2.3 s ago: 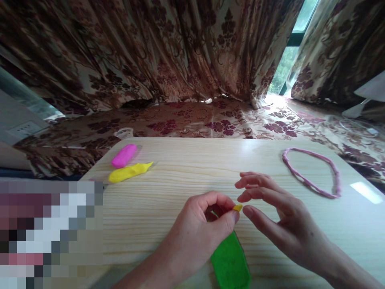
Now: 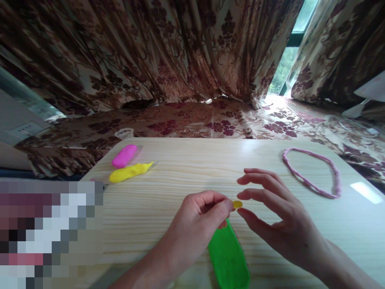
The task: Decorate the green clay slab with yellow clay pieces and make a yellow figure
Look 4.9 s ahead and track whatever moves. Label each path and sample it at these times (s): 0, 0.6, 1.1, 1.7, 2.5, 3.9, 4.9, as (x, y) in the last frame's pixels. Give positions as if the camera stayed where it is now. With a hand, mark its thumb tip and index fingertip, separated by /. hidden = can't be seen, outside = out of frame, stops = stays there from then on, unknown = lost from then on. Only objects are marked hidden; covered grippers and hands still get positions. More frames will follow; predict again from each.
left hand: (232, 201)/(236, 217) (234, 206)/(238, 206) (239, 213)/(242, 209) (237, 210)/(240, 215) (236, 206)/(238, 227) (237, 206)/(238, 231) (231, 205)/(238, 212)
right hand: (246, 209)/(240, 202) (247, 207)/(240, 204) (245, 210)/(241, 212) (249, 209)/(242, 210) (245, 212)/(237, 207) (242, 212)/(233, 209) (248, 210)/(240, 207)

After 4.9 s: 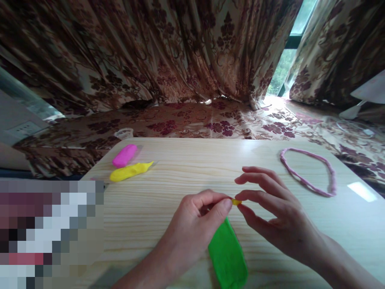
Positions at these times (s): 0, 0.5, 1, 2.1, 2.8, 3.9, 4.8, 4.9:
small yellow clay piece: (236, 202) (218, 214) (219, 214) (219, 214) (220, 216) (255, 188) (248, 194) (248, 195)
left hand: (230, 202)/(237, 209) (194, 251)/(205, 238) (194, 247)/(204, 234) (194, 248)/(203, 233) (195, 248)/(204, 235) (252, 187)/(257, 187) (248, 190)/(252, 192) (249, 192)/(253, 192)
right hand: (247, 207)/(239, 204) (225, 217)/(216, 216) (227, 217)/(218, 215) (228, 218)/(218, 216) (228, 217)/(222, 218) (257, 197)/(251, 183) (249, 203)/(243, 189) (249, 204)/(242, 188)

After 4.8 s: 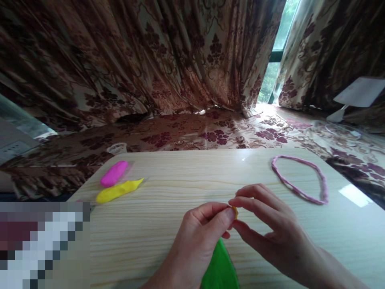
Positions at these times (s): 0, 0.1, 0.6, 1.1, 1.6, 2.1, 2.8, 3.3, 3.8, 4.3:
left hand: (233, 208)/(239, 209) (235, 210)/(240, 209) (234, 212)/(240, 208) (236, 211)/(242, 209) (236, 215)/(242, 210) (237, 216)/(242, 212) (233, 212)/(240, 213) (229, 211)/(237, 231) (232, 215)/(241, 220) (232, 213)/(243, 217)
right hand: (236, 222)/(227, 208) (236, 223)/(227, 207) (237, 223)/(227, 212) (236, 222)/(227, 217) (236, 223)/(228, 218) (246, 224)/(228, 213) (243, 225)/(230, 218) (240, 227)/(232, 220) (239, 226)/(229, 217) (240, 226)/(231, 222)

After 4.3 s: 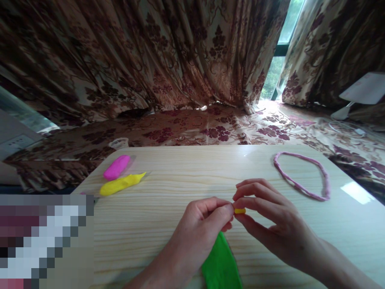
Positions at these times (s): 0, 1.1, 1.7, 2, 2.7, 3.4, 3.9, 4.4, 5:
left hand: (234, 206)/(245, 210) (234, 205)/(241, 211) (235, 210)/(239, 213) (234, 207)/(239, 212) (236, 205)/(241, 217) (237, 207)/(242, 213) (237, 208)/(244, 211) stops
right hand: (242, 219)/(233, 214) (245, 213)/(237, 206) (246, 210)/(241, 211) (246, 212)/(239, 209) (245, 213)/(238, 203) (241, 217)/(231, 205) (239, 219)/(227, 207) (239, 219)/(227, 208) (239, 218)/(225, 205)

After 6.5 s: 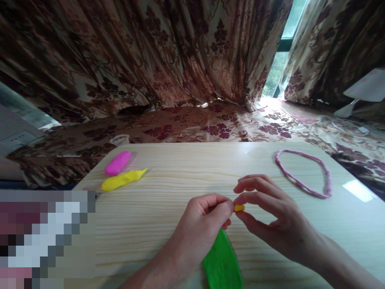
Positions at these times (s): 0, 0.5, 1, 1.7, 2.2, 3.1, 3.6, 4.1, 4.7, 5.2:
small yellow clay piece: (239, 208) (238, 205) (238, 203) (214, 224) (209, 223) (212, 223) stops
left hand: (234, 202)/(239, 215) (235, 201)/(238, 217) (232, 209)/(239, 206) (172, 257)/(178, 241) (169, 259)/(176, 243) (172, 257)/(179, 243) (175, 259)/(184, 244) (175, 257)/(183, 242) (186, 260)/(198, 240) (189, 262)/(199, 240)
right hand: (243, 212)/(235, 208) (248, 209)/(241, 202) (248, 208)/(241, 204) (221, 225)/(215, 227) (215, 225)/(209, 225) (219, 224)/(210, 222) (218, 226)/(208, 223) (216, 227)/(207, 226) (217, 224)/(209, 223) (218, 226)/(211, 223)

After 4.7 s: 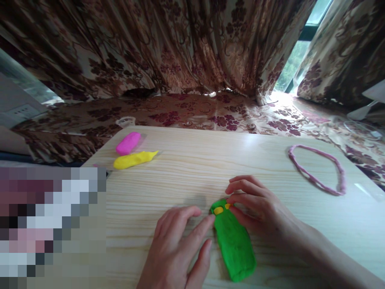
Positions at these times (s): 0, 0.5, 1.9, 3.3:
small yellow clay piece: (228, 206) (228, 207) (231, 206) (232, 212)
left hand: (202, 239)/(215, 221) (204, 241)/(215, 222) (224, 228)/(233, 210) (215, 223)/(219, 208)
right hand: (233, 209)/(225, 207) (235, 210)/(227, 208) (255, 211)/(232, 214) (241, 224)/(231, 207)

